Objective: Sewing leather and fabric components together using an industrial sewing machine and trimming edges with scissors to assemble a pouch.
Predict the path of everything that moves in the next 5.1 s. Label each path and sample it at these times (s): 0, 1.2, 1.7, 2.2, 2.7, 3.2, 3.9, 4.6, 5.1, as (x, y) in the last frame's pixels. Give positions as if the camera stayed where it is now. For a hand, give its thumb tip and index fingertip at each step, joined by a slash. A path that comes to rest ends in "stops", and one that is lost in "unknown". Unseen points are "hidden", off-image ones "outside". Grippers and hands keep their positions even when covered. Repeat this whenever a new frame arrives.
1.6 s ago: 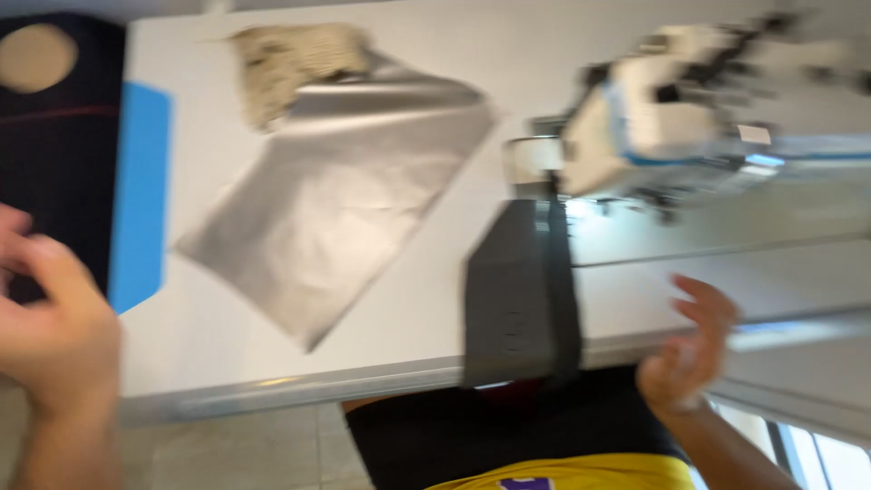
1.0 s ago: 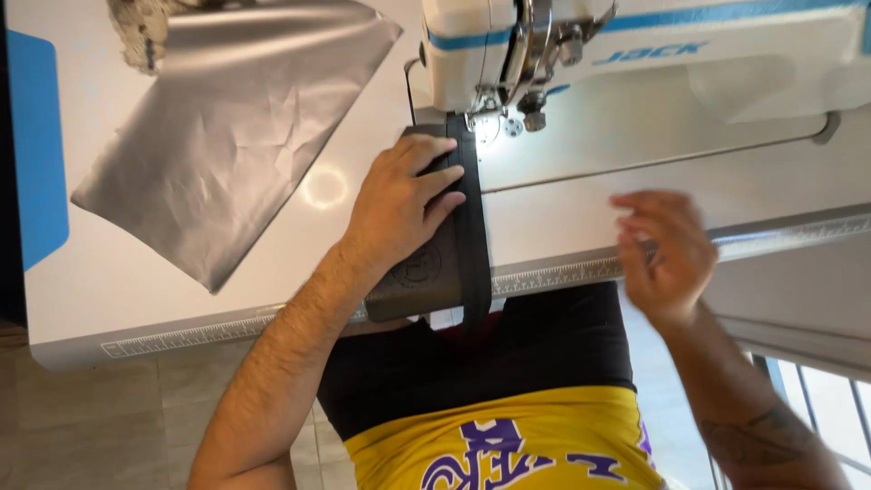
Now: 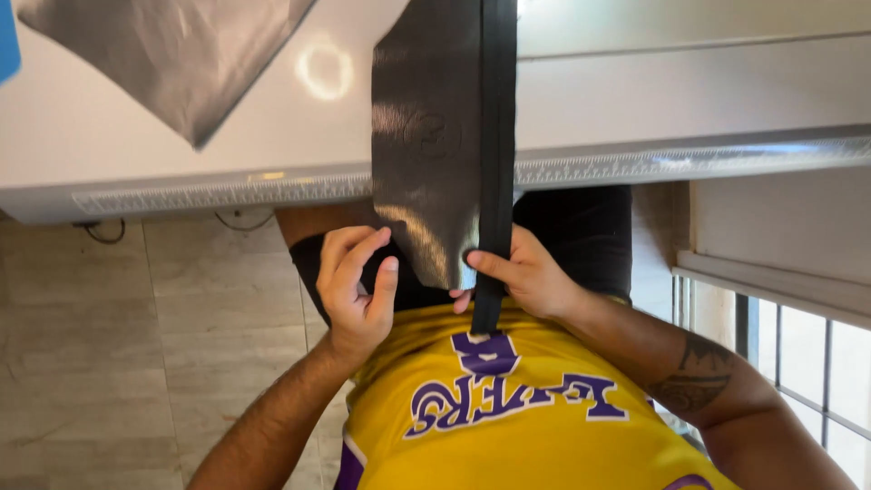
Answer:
black embossed leather panel: (427, 143) (442, 147) (446, 117) (451, 114) (454, 121) (460, 104) (462, 102) (463, 106) (461, 113)
black zipper tape: (498, 150) (503, 129) (505, 75) (510, 77) (511, 74) (515, 56) (517, 54) (517, 62) (514, 67)
left hand: (392, 257)/(386, 226) (510, 64)/(504, 21) (506, 62)/(505, 8) (507, 67)/(511, 8) (507, 71)/(509, 17) (510, 77)/(507, 15) (519, 75)/(508, 13) stops
right hand: (461, 270)/(449, 263) (470, 263)/(477, 263) unknown

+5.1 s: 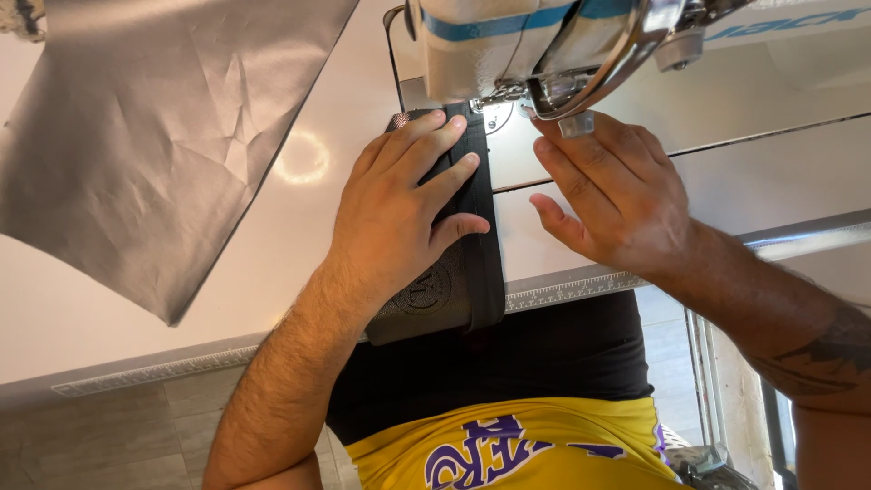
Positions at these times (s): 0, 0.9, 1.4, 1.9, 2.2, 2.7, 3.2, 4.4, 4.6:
black embossed leather panel: (433, 275) (397, 283) (415, 273) (422, 263) (411, 278) (429, 262) (427, 260) (406, 239) (406, 250)
black zipper tape: (480, 248) (452, 240) (466, 229) (475, 219) (471, 232) (480, 232) (480, 233) (477, 222) (481, 242)
left hand: (490, 219)/(470, 159) (424, 185)/(439, 153) (464, 199)/(457, 152) (469, 185)/(458, 146) (464, 196)/(448, 166) (458, 199)/(460, 166) (450, 195)/(454, 163) (495, 321)/(519, 309) (513, 345)/(521, 337)
right hand: (529, 192)/(540, 151) (508, 255)/(492, 219) (526, 247)/(495, 207) (511, 238)/(491, 188) (503, 246)/(491, 208) (495, 243)/(489, 202) (492, 246)/(486, 199) (527, 205)/(522, 197) (519, 231)/(502, 227)

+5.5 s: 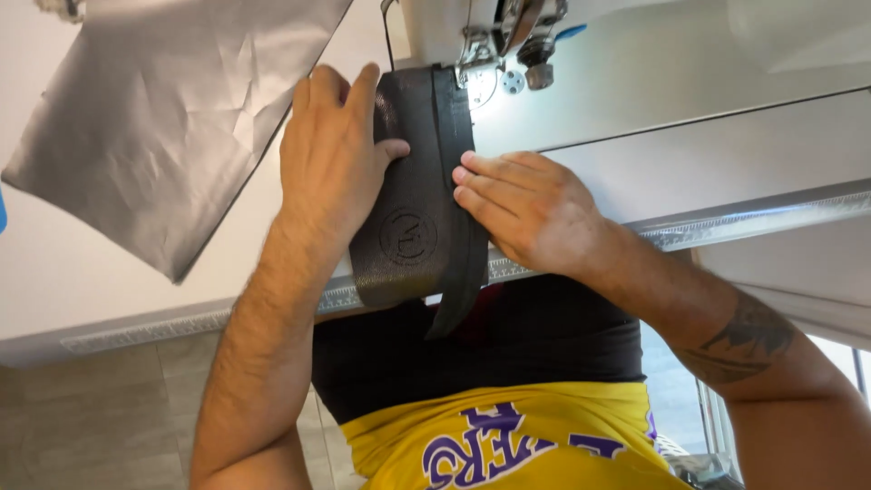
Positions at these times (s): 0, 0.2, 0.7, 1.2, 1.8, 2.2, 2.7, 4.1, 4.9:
black embossed leather panel: (406, 204) (409, 207) (405, 208) (399, 195) (408, 191) (401, 193) (403, 192) (404, 188) (428, 189)
black zipper tape: (463, 207) (462, 208) (465, 212) (462, 201) (471, 211) (463, 208) (467, 207) (469, 199) (472, 148)
left hand: (402, 150)/(370, 69) (394, 149)/(384, 76) (398, 123)/(398, 73) (394, 107)/(404, 74) (394, 106)/(404, 80) (395, 110)/(404, 83) (395, 108)/(402, 82) (394, 113)/(402, 96) (416, 100)/(395, 38)
right hand: (476, 204)/(454, 192) (472, 205)/(455, 194) (471, 200)/(455, 194) (479, 181)/(453, 177) (481, 211)/(457, 200) (481, 213)/(456, 203) (485, 214)/(461, 201) (485, 197)/(466, 190) (526, 200)/(490, 184)

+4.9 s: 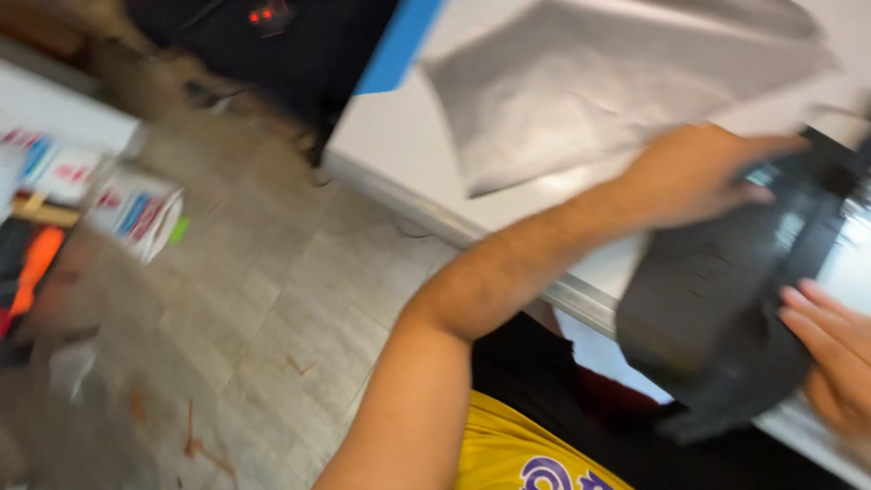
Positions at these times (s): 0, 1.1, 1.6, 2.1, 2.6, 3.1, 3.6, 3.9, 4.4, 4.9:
black embossed leather panel: (708, 272) (733, 256) (732, 256) (729, 254) (734, 240) (757, 232) (751, 235) (752, 233) (755, 222) (762, 224)
black zipper tape: (796, 272) (807, 326) (806, 324) (796, 324) (797, 307) (828, 290) (804, 320) (804, 316) (804, 304) (820, 299)
left hand: (767, 197)/(804, 140) (746, 186)/(779, 156) (748, 188)/(780, 159) (745, 184)/(775, 157) (755, 167)/(788, 136) (750, 176)/(797, 137) (745, 181)/(782, 157) (744, 180)/(783, 157) (755, 159)/(795, 93) (731, 173)/(795, 113)
right hand: (817, 355)/(785, 314) (822, 331)/(802, 315) (808, 328)/(797, 312) (811, 331)/(795, 313) (813, 310)/(799, 295) (826, 328)/(804, 308) (808, 334)/(793, 316) (807, 330)/(793, 314) (828, 323)/(798, 298) (814, 337)/(794, 318)

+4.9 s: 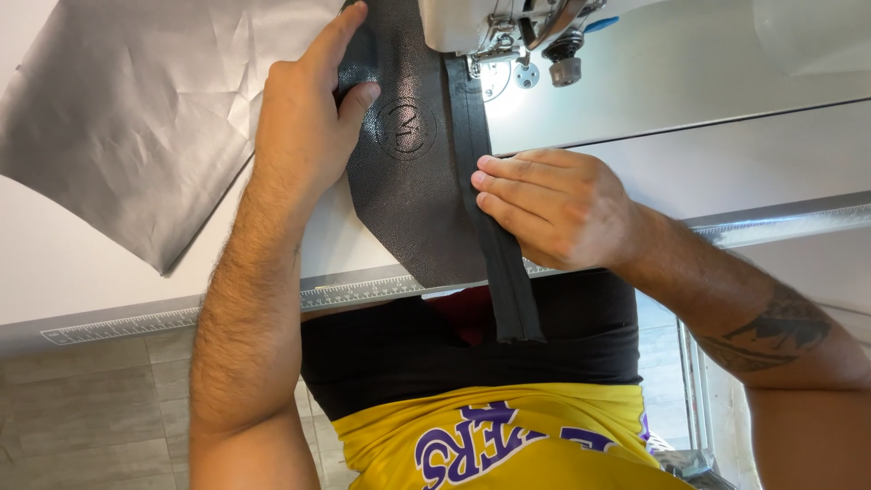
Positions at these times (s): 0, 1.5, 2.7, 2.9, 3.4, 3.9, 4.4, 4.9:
black embossed leather panel: (407, 129) (414, 110) (409, 101) (408, 102) (406, 102) (399, 77) (395, 70) (397, 67)
black zipper tape: (480, 170) (468, 123) (478, 136) (476, 137) (476, 133) (472, 115) (471, 123) (473, 123)
left hand: (365, 92)/(359, 6) (393, 69)/(376, 19) (447, 244)/(446, 218) (439, 238)/(456, 227) (415, 231)/(430, 216) (406, 196)/(422, 183) (442, 207)/(449, 198) (449, 199)/(446, 193)
right hand: (495, 206)/(478, 197) (503, 196)/(487, 179) (488, 205)/(479, 197) (490, 208)/(478, 196) (496, 206)/(482, 196) (493, 171)/(474, 163) (479, 216)/(474, 201) (491, 229)/(473, 208)

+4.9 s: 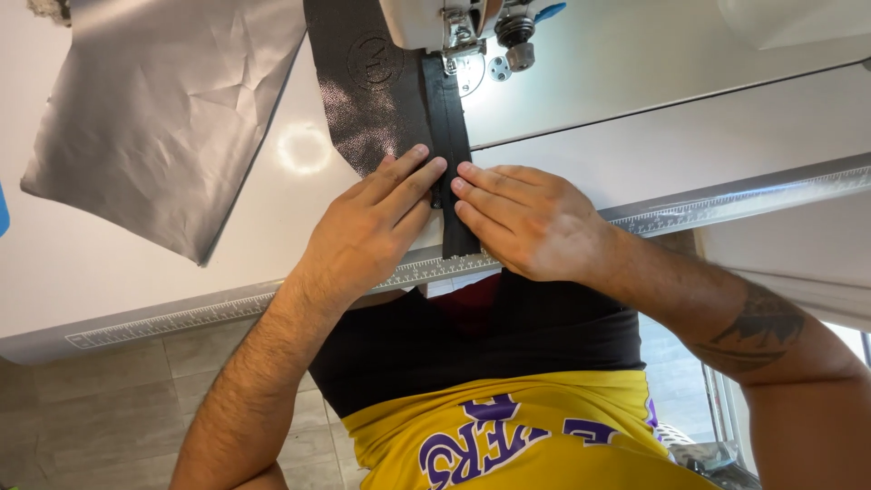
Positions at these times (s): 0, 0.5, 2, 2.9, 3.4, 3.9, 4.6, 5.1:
black embossed leather panel: (373, 79) (370, 76) (356, 32) (346, 20) outside stops
black zipper tape: (448, 125) (448, 123) (442, 109) (438, 105) (446, 100) (444, 99) stops
left hand: (431, 198)/(428, 193) (424, 196)/(424, 193) (415, 149)/(423, 151) (415, 112)/(427, 99) (420, 133)/(456, 113) (419, 134)/(455, 112) (423, 120)/(451, 103) (426, 119)/(446, 99)
right hand: (472, 225)/(454, 205) (475, 217)/(453, 196) (471, 190)/(452, 177) (460, 179)/(449, 171) (663, 113)/(655, 104) (522, 125)/(525, 87) (519, 124)/(519, 81) (525, 120)/(522, 79)

